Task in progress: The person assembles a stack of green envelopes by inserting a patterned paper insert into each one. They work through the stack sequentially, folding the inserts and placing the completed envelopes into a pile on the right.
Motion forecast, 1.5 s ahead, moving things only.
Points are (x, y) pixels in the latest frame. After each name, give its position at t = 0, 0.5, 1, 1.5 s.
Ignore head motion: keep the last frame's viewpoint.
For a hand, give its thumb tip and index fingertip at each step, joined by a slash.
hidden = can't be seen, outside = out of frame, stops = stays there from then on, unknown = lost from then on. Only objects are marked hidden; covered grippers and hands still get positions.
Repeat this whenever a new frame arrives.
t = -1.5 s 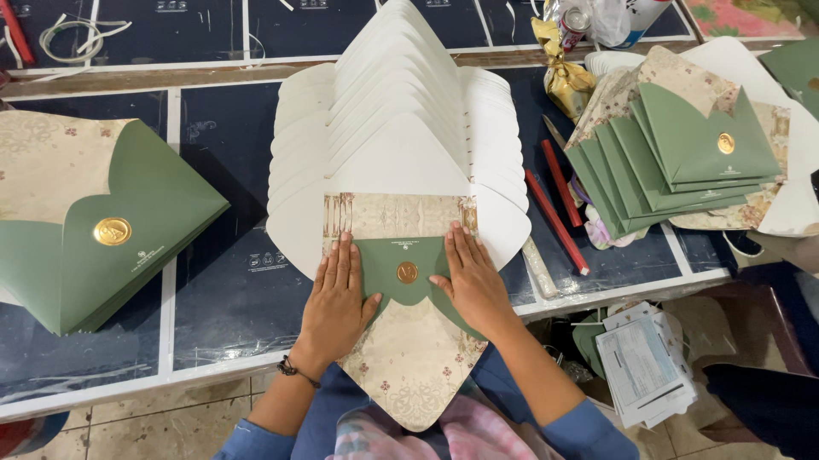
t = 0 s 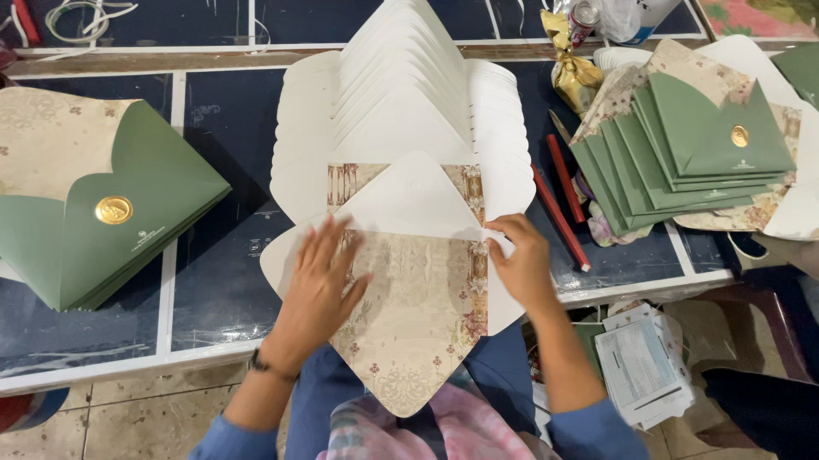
left hand: (371, 274)/(364, 240) (354, 249)/(334, 225) (352, 251)/(331, 229) (342, 258)/(335, 233)
right hand: (488, 240)/(484, 228) (474, 250)/(480, 235) (473, 249)/(478, 237) (475, 253)/(477, 243)

